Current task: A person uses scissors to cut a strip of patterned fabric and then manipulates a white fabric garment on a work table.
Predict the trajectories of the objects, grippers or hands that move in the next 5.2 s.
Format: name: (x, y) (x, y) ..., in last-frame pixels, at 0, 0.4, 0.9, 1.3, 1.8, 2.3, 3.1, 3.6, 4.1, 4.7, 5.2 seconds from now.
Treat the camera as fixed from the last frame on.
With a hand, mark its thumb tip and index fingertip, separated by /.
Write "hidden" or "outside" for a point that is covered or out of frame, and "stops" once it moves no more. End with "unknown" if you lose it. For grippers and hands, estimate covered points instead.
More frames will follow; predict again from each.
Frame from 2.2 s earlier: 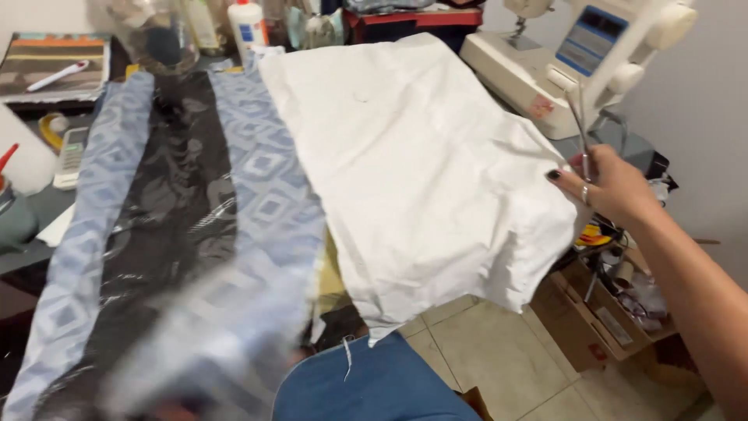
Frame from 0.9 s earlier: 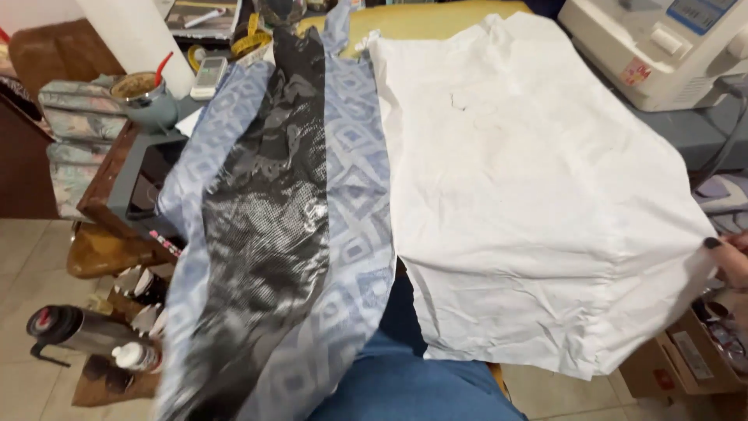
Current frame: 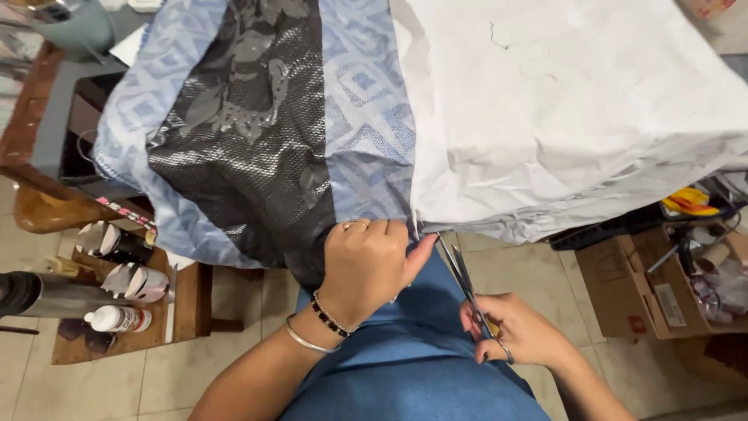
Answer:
metal scissors: (467, 290) (434, 294) (450, 296) (449, 289) (454, 306) (446, 303) (426, 266) (422, 265) (429, 262) (440, 294) (444, 299)
blue and black patterned fabric: (263, 123) (275, 129) (267, 128) (264, 131) (261, 129) (257, 133) (267, 117) (270, 110) (257, 114) (247, 123) (248, 124)
left hand: (433, 234)/(389, 254) (401, 255)/(387, 283) (407, 267)/(397, 277) (411, 254)/(395, 269) (406, 248)/(387, 263) (399, 261)/(387, 276) (409, 264)/(399, 276) (403, 267)/(397, 275) (400, 269)/(394, 277) (394, 267)/(385, 281) (390, 271)/(380, 285)
right hand: (466, 360)/(471, 331) (432, 362)/(431, 329) (422, 353)/(445, 317) (426, 345)/(463, 305) (444, 381)/(454, 342) (440, 381)/(451, 346) (408, 329)/(420, 307) (402, 328)/(411, 308) (408, 331)/(426, 322) (428, 369)/(439, 347) (424, 365)/(441, 339)

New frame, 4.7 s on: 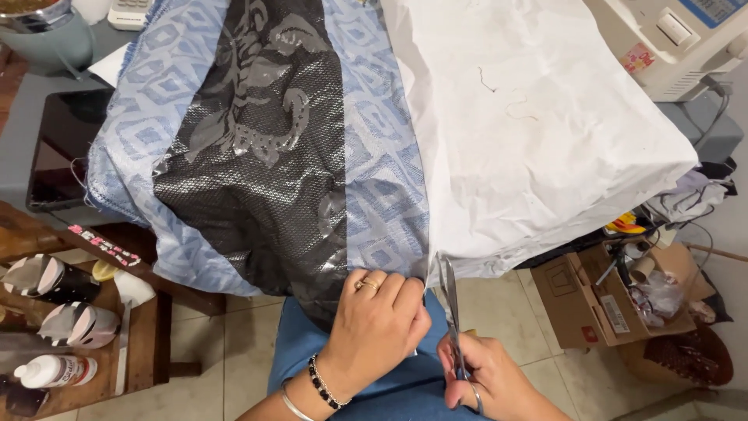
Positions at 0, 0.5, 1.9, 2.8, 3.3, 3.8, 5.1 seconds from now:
metal scissors: (451, 318) (453, 323) (444, 316) (433, 287) (437, 284) (442, 280) (444, 261)
right hand: (452, 396)/(451, 372) (444, 392)/(451, 364) (447, 390)/(445, 369) (422, 352)/(422, 337) (417, 344)/(421, 342) (415, 338)/(435, 333) (421, 313)/(451, 311)

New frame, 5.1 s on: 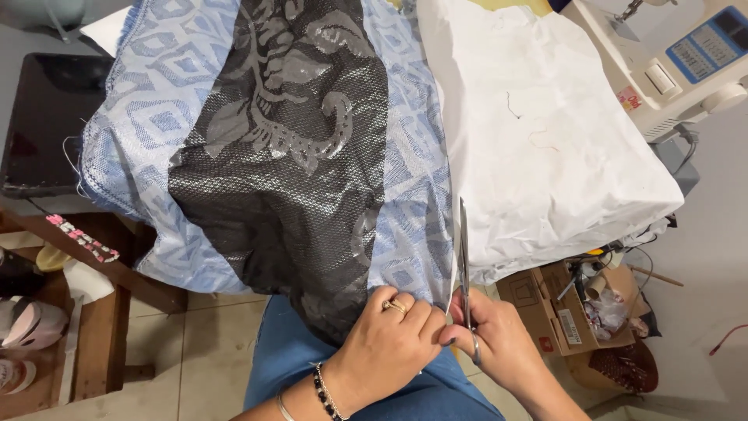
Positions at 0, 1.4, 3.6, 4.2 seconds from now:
metal scissors: (465, 278) (464, 265) (468, 235) (454, 243)
blue and black patterned fabric: (286, 158) (288, 153) (383, 178) (370, 186)
white fabric piece: (549, 146) (549, 146) (694, 164) (669, 160)
left hand: (440, 320)/(426, 334) (435, 319)/(420, 331) outside outside
right hand: (444, 330)/(467, 328) (442, 307)/(465, 316) (434, 282)/(476, 270) (427, 303)/(453, 263)

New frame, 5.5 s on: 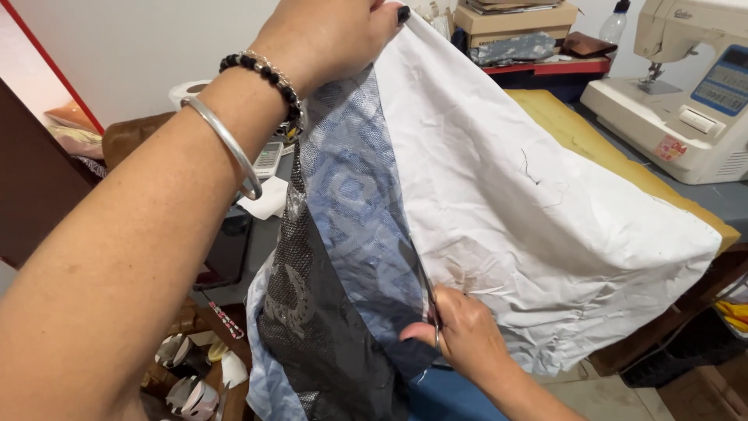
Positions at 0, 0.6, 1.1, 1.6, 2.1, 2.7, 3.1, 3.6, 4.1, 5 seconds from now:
metal scissors: (430, 292) (418, 274) (413, 270) (406, 260) (400, 251) (389, 228) (391, 230) (381, 206) stops
blue and black patterned fabric: (333, 269) (329, 270) (321, 273) (318, 279) (321, 278) (320, 279) (320, 278) (319, 280) (315, 280) (317, 272)
white fabric piece: (538, 222) (538, 230) (532, 228) (531, 235) (528, 237) (527, 241) (526, 241) (530, 243) (527, 246) (533, 252)
left hand: (393, 8)/(365, 35) (393, 14)/(363, 45) (388, 15)/(347, 42) (389, 21)/(356, 54) (382, 26)/(347, 59) (384, 37)/(360, 70) (379, 39)/(356, 70) (383, 49)/(354, 81) (375, 47)/(359, 83) (350, 123)/(366, 99)
right hand: (406, 336)/(438, 315) (396, 330)/(428, 293) (391, 315)/(425, 288) (381, 310)/(419, 282) (376, 298)/(415, 279) (363, 286)/(405, 253) (368, 281)/(411, 262) (355, 271)/(397, 242) (352, 257)/(387, 244) (352, 261)/(387, 247)

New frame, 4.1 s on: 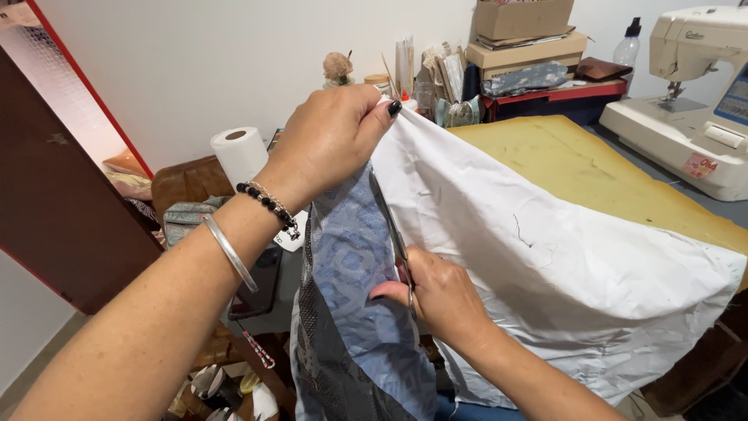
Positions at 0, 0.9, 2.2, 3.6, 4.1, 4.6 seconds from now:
metal scissors: (399, 246) (395, 243) (391, 232) (382, 235) (383, 241) (389, 254)
blue and black patterned fabric: (339, 316) (340, 308) (326, 312) (313, 316) stops
white fabric piece: (543, 278) (548, 285) (552, 291) (539, 288) stops
left hand: (386, 102)/(374, 132) (366, 170)/(380, 147) (361, 201)/(365, 156) (338, 189)/(354, 150) (341, 185)/(339, 151) (351, 200)/(350, 187)
right hand: (375, 292)/(408, 277) (375, 295)/(408, 281) (367, 287)/(402, 269) (361, 297)/(402, 272) (363, 305)/(403, 278) (369, 312)/(403, 285)

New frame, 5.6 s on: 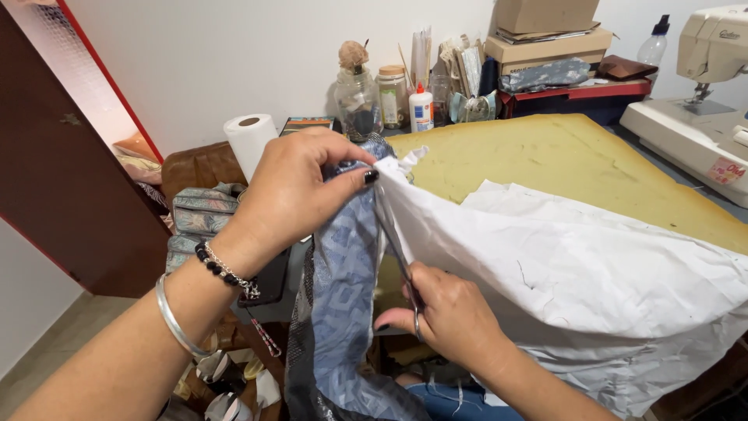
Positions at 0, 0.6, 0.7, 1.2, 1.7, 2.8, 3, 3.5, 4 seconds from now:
metal scissors: (401, 260) (488, 230) (495, 231) (504, 145) (585, 202) (644, 143) (682, 154) (488, 348) (467, 322)
blue and black patterned fabric: (330, 310) (325, 314) (324, 318) (340, 320) (337, 326) (376, 304) (376, 306) (362, 311) (353, 311)
white fabric piece: (573, 295) (572, 292) (566, 288) (566, 282) (578, 288) (615, 268) (603, 260) stops
left hand: (368, 175)/(377, 164) (371, 199)/(386, 191) (379, 203)/(390, 196) (405, 227)/(393, 231) (386, 225)/(399, 189) (437, 271)/(432, 256) (438, 275)/(439, 259) (431, 279)/(432, 260) (442, 294)/(437, 274)
right hand: (379, 327)/(417, 298) (425, 294)/(443, 249) (430, 266)/(450, 215) (512, 178)/(521, 171) (584, 233)/(602, 223) (697, 160)/(687, 158) (644, 163)/(694, 154) (504, 404)/(510, 411) (460, 367)/(476, 361)

